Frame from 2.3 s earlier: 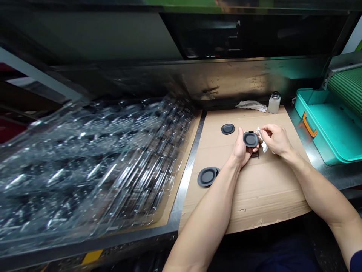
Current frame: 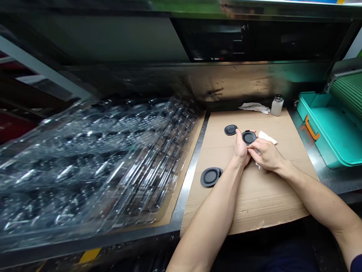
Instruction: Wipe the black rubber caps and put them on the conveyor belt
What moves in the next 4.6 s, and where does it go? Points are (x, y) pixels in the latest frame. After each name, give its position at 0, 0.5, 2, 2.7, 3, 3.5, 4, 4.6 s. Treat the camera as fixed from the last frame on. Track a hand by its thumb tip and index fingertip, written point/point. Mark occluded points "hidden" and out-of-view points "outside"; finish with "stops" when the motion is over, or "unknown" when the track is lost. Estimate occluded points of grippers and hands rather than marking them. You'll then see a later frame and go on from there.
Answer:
black rubber cap: (249, 138) (252, 136) (252, 137) (256, 139) (257, 141) (253, 141) (251, 137) (247, 136)
small white wiping cloth: (256, 156) (257, 147) (290, 146) stops
cream half-round sponge pad: (268, 138) hidden (257, 138) (258, 146) (261, 136) (258, 142) (269, 132) (264, 143)
left hand: (236, 127)/(254, 132) (244, 127)/(252, 128) (247, 131)/(256, 130) (254, 131)/(259, 136) (252, 132)/(259, 135) (250, 133)/(256, 135) (244, 131)/(253, 129) (238, 126)/(253, 131)
right hand: (251, 149)/(248, 151) (254, 140)/(250, 142) (257, 147)/(251, 140) (257, 143)/(254, 142) (261, 137)/(260, 132) (259, 138)/(261, 133) (268, 130)/(269, 125) (268, 134)/(268, 137)

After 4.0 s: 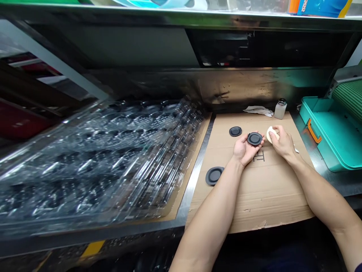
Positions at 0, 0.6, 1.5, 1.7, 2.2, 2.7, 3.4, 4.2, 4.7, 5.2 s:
black rubber cap: (255, 139) (250, 138) (257, 144) (253, 140) (258, 138) (258, 138) (245, 132) (236, 129) stops
small white wiping cloth: (296, 150) (296, 150) (261, 143) (275, 135) (289, 143) stops
cream half-round sponge pad: (271, 134) (267, 145) (267, 145) (267, 145) hidden hidden (266, 142) (260, 145) hidden hidden
left hand: (248, 133)/(257, 131) (242, 128)/(257, 133) (246, 128)/(259, 138) (242, 126)/(257, 133) (270, 140)/(249, 119) (269, 139)/(252, 122) (256, 142)/(253, 142) (240, 135)/(237, 122) outside outside
right hand: (271, 133)/(272, 128) (271, 137)/(271, 140) (259, 140)/(258, 142) (271, 135)/(272, 137) (263, 147)/(266, 145) (265, 147)/(265, 144) (262, 148)/(263, 140) (259, 151)/(261, 144) unknown

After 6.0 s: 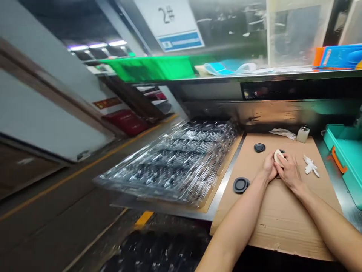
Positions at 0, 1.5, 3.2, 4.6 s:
black rubber cap: (281, 155) (275, 157) hidden (283, 167)
small white wiping cloth: (311, 165) (311, 165) (286, 159) (289, 162)
right hand: (278, 162)/(277, 153) (278, 164)/(278, 155) (284, 159)/(283, 160) (285, 160)/(286, 165)

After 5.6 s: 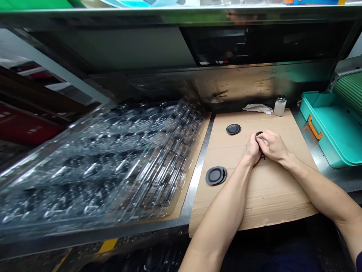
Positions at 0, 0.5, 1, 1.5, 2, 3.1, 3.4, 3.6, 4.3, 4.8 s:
black rubber cap: (260, 137) (263, 141) (258, 137) (261, 142) (257, 136) (249, 134) (254, 136) (256, 137) (262, 141) (263, 143)
small white wiping cloth: (264, 141) (265, 135) (263, 144) (266, 135) (261, 144) (287, 139) (294, 138) (294, 138) (270, 133) (269, 138)
cream half-round sponge pad: hidden hidden hidden hidden hidden (268, 133) (261, 135) (261, 136) (278, 158) (278, 158)
left hand: (253, 131)/(259, 135) (256, 126)/(265, 138) (245, 125)/(261, 138) (253, 127)/(262, 138) (249, 129)/(259, 134) (237, 126)/(254, 129) (242, 126)/(258, 132) (244, 125)/(258, 132) (257, 127)/(269, 139) (258, 128)/(270, 142)
right hand: (261, 139)/(258, 140) (262, 135)/(259, 136) (258, 142)/(253, 143) (265, 135)/(262, 136) (260, 143)/(257, 145) (267, 139)/(265, 134) (259, 142)/(255, 142) (261, 142)/(259, 142) (272, 136)/(273, 139) (268, 138)/(270, 141)

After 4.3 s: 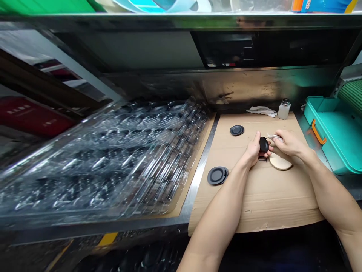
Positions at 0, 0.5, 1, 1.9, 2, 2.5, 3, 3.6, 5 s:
black rubber cap: (264, 144) (265, 147) (266, 148) (252, 137) (252, 137) (259, 139) (262, 136) (261, 137) (212, 173)
small white wiping cloth: (273, 137) (271, 142) (269, 141) (297, 142) (297, 142) (297, 142) (297, 142) (297, 142) (282, 134)
cream half-round sponge pad: (280, 162) (280, 162) (280, 162) (277, 162) (272, 153) (264, 139) hidden hidden (274, 149)
left hand: (259, 131)/(271, 143) (260, 131)/(272, 146) (264, 133)/(271, 149) (244, 130)/(256, 130) (246, 131)/(256, 130) (254, 133)/(264, 133) (272, 140)/(257, 121) (272, 138)/(255, 119) (214, 162)/(215, 161)
right hand: (275, 140)/(275, 143) (270, 142)/(271, 145) (271, 142)/(271, 148) (276, 167)/(277, 160) (272, 156)/(274, 154) (262, 144)/(263, 137) (270, 142)/(273, 142) (271, 140)/(272, 142) (281, 134)/(282, 133)

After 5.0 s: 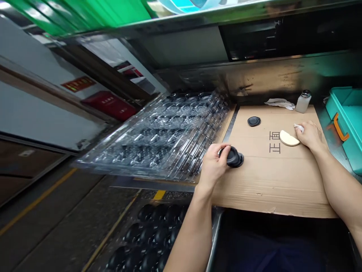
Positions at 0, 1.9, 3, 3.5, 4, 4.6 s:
black rubber cap: hidden outside (275, 134) (273, 134) (271, 131) (267, 130)
small white wiping cloth: (299, 128) hidden (272, 126) (272, 133) (271, 135) (298, 117)
left hand: (233, 146)/(234, 146) outside (272, 124)/(278, 128) (271, 125)/(275, 130) (267, 123)/(271, 130) (261, 125)/(270, 124)
right hand: (298, 128)/(299, 127) (293, 132)/(292, 130) (276, 132)/(275, 132) (276, 134)/(275, 137) (274, 138)/(273, 139) (298, 122)/(297, 120)

